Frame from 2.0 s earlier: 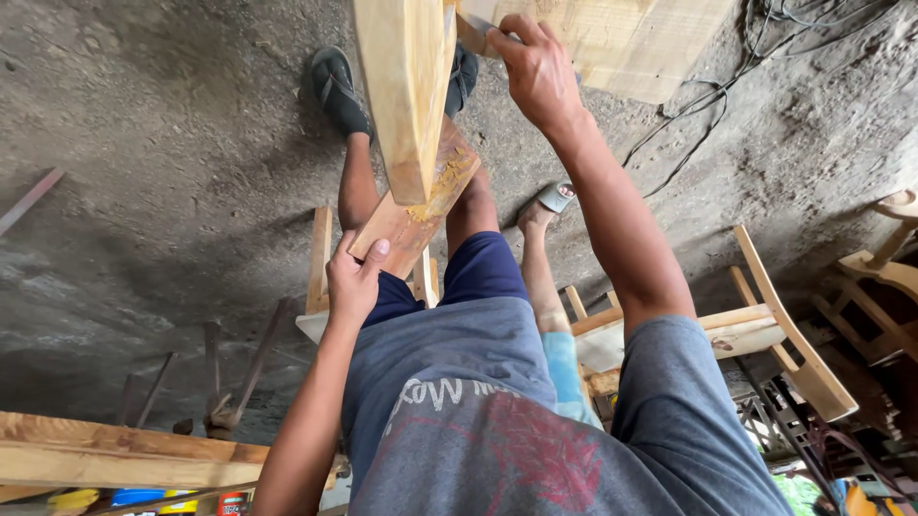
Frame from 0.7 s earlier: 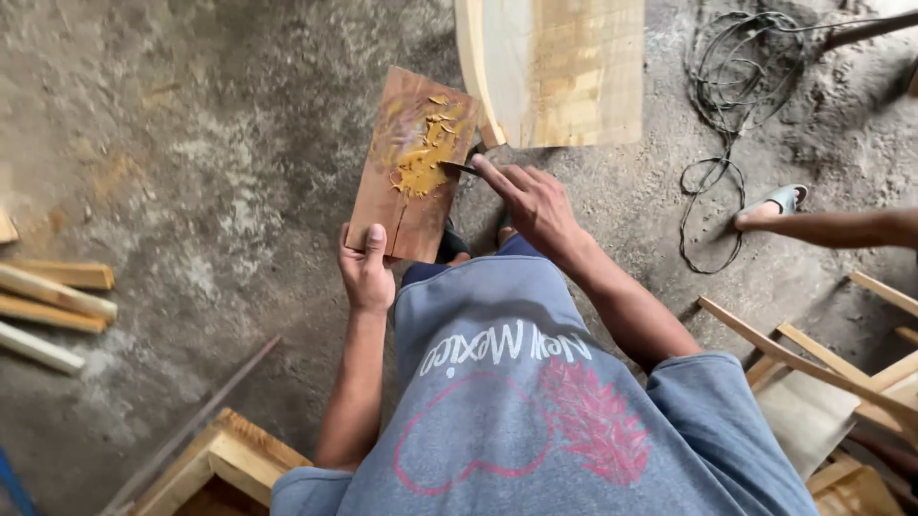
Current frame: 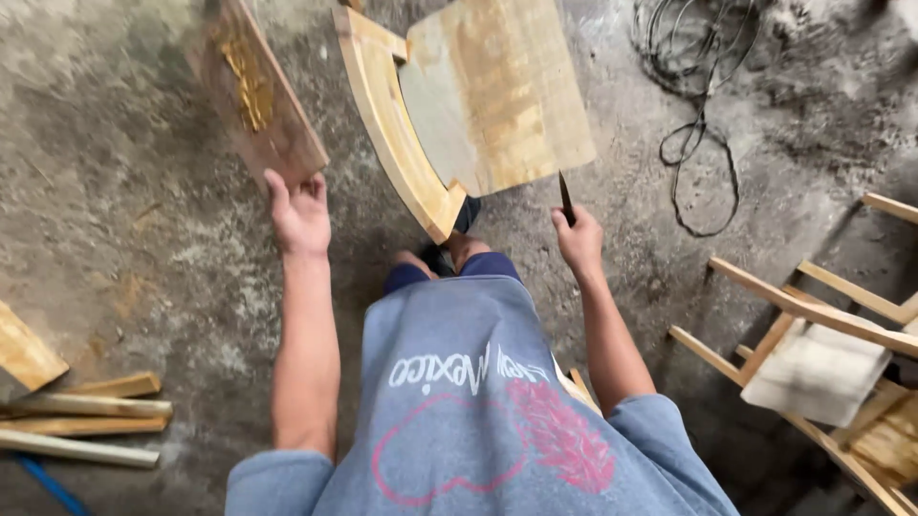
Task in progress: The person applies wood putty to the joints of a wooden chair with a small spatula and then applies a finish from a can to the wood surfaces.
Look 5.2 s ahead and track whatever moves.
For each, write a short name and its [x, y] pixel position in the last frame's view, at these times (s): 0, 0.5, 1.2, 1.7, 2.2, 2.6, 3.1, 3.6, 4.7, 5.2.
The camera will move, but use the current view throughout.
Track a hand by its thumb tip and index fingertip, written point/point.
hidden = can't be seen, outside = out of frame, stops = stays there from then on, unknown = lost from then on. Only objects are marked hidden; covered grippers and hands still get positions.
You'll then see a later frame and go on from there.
wooden board with putty: [258, 93] [398, 64] [310, 102] outside outside outside [291, 89] [475, 277] outside outside
small putty knife: [567, 201] [596, 121] [574, 58] [579, 37] [602, 32] [549, 281] [480, 319] [355, 444] outside outside
wooden chair with yellow-patched seat: [488, 100] [488, 100] [477, 88] [480, 47] [497, 13] stops
left hand: [268, 184]/[276, 162] [356, 121]/[363, 110] [326, 123]/[339, 116] outside/[323, 0] outside outside [229, 106]/[251, 106] [435, 224]/[446, 227] outside/[299, 513] [381, 458]/[374, 445]
right hand: [559, 215]/[561, 211] [583, 119]/[577, 123] [570, 57]/[569, 58] [572, 38]/[567, 52] [589, 36]/[590, 29] [535, 260]/[532, 283] [470, 306]/[473, 302] [364, 441]/[363, 428] outside outside

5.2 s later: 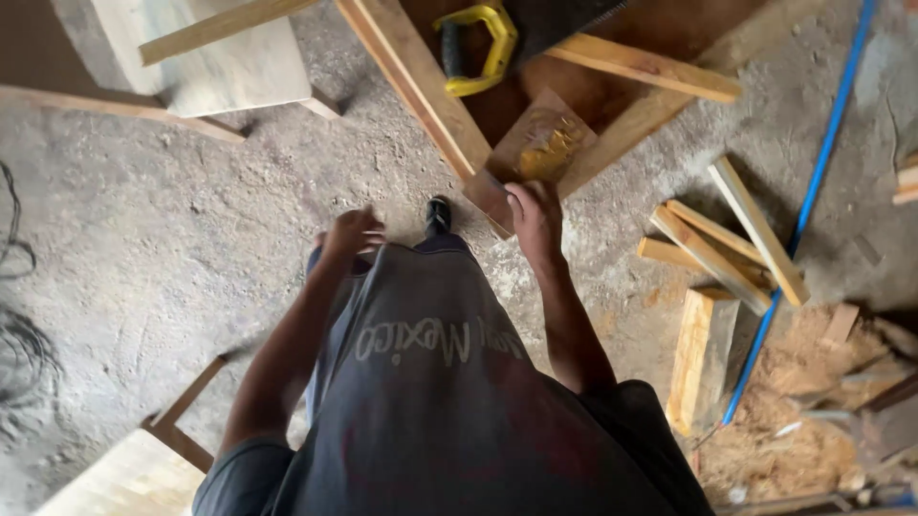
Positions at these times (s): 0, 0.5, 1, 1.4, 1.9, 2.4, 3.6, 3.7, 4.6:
wooden chair with pale grey seat: [208, 57] [208, 57] [194, 29] [191, 49] [184, 91] [118, 134] [218, 221] stops
left hand: [369, 206]/[375, 219] outside outside outside [52, 161]/outside [100, 180]/[71, 224] [333, 399]/[340, 412] [358, 396]/[367, 401] [312, 425]/[314, 428]
right hand: [512, 198]/[513, 186] [377, 176]/[380, 161] [293, 129]/[321, 122] [283, 148]/[312, 137] [341, 225]/[353, 206] [201, 200]/[164, 146] [306, 199]/[282, 172] [337, 205]/[320, 178] [322, 249]/[315, 225]

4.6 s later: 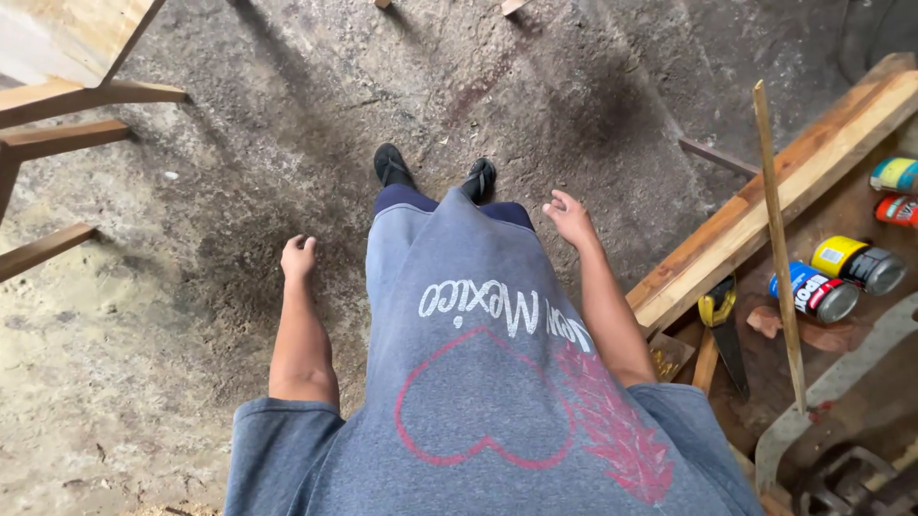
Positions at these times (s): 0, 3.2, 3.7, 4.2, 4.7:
right hand: [543, 204]/[554, 187] outside outside outside outside

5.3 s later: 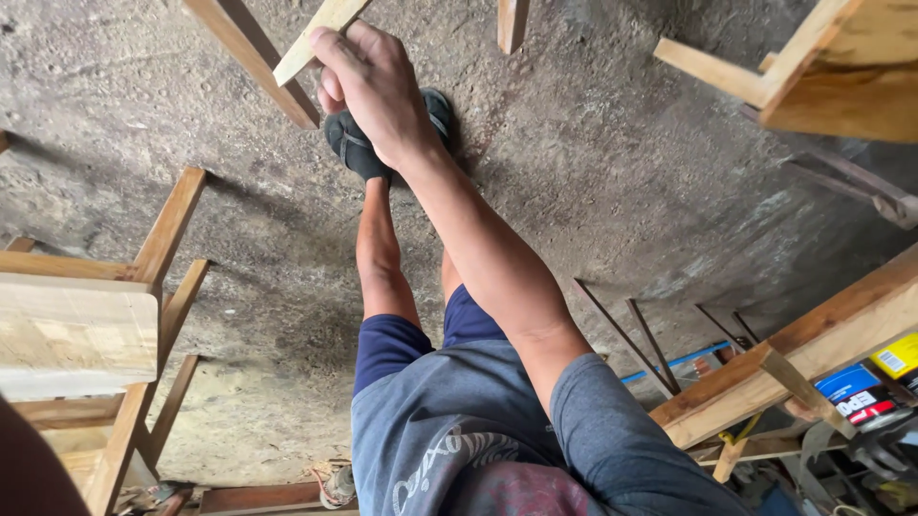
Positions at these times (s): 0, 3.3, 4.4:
wooden chair with pale grey seat: [251, 50] outside [449, 93]
thin curved wood strip: [327, 26] [394, 8] [573, 291]
left hand: [471, 109]/[493, 82] outside [317, 109]/[243, 136]
right hand: [321, 37]/[313, 61] [366, 21]/[365, 41] [558, 310]/[548, 314]

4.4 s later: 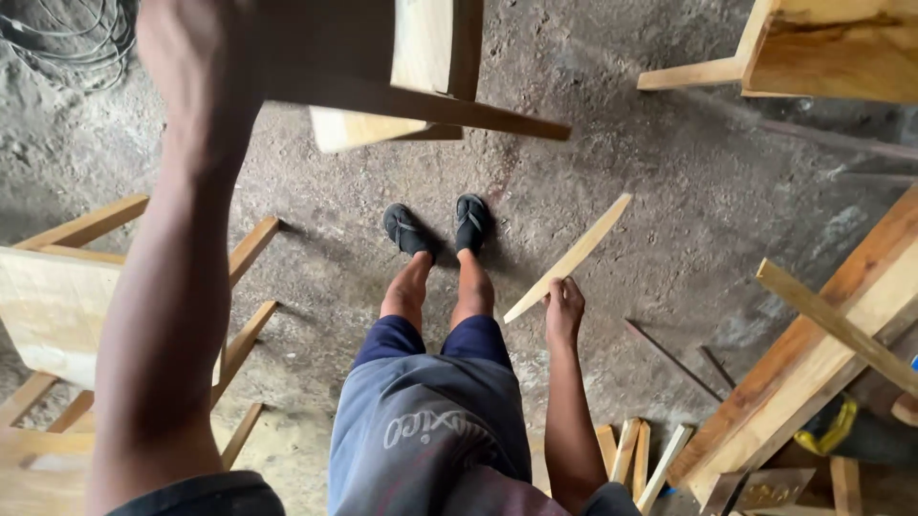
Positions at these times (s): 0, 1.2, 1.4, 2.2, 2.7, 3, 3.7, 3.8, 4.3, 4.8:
wooden chair with pale grey seat: [409, 64] [352, 199] [350, 197] [365, 182] stops
thin curved wood strip: [568, 259] [370, 173] [367, 167] [372, 175] [380, 178] stops
left hand: outside/[227, 13] [306, 286]/[288, 283] [302, 283]/[272, 279] [370, 186]/[348, 178] [379, 168]/[364, 171] [376, 164]/[361, 166] [379, 164]/[359, 164] [379, 166]/[361, 168] [364, 154]/[358, 165] [366, 153]/[356, 161]
right hand: [555, 280]/[548, 286] [384, 190]/[387, 189] [382, 185]/[384, 185] [387, 189]/[389, 177] [400, 196]/[405, 193] [403, 200]/[408, 198] [412, 210]/[416, 204] [411, 207]/[415, 202] [408, 208]/[417, 205] [418, 218]/[422, 209]

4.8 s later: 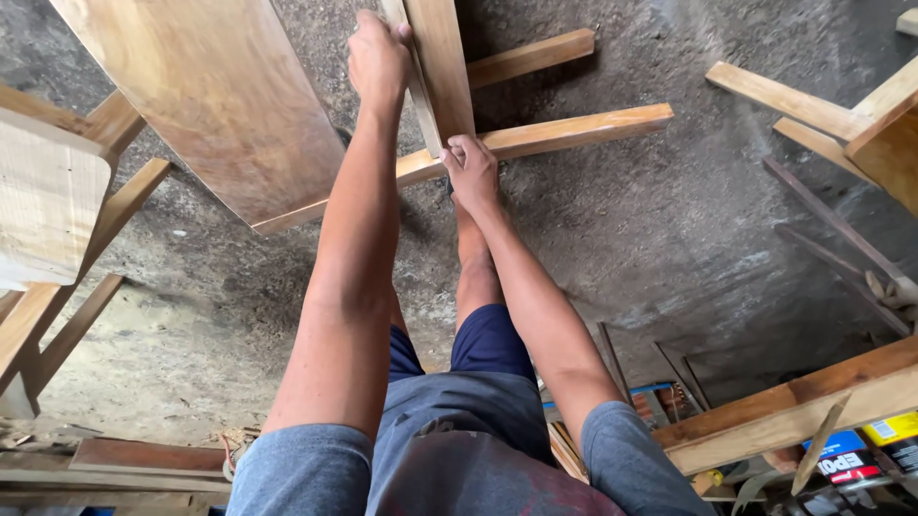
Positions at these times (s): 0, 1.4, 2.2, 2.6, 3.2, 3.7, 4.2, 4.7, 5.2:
small putty knife: hidden hidden hidden hidden [635, 496] [635, 496] [630, 498] [614, 465] [606, 506]
thin curved wood strip: [419, 79] [430, 74] [604, 180] [622, 175] [567, 321] outside outside [696, 512] [705, 483]
left hand: [403, 27]/[381, 31] [272, 229]/[206, 217] [356, 251]/[317, 229] [416, 261]/[388, 241] [520, 405]/[520, 380] outside outside outside/[661, 509] [672, 474]/[685, 471]
right hand: [442, 154]/[451, 143] [438, 129]/[451, 130] [531, 263]/[524, 267] [548, 266]/[541, 273] [501, 416]/[501, 405] outside outside [610, 511]/[620, 513] outside

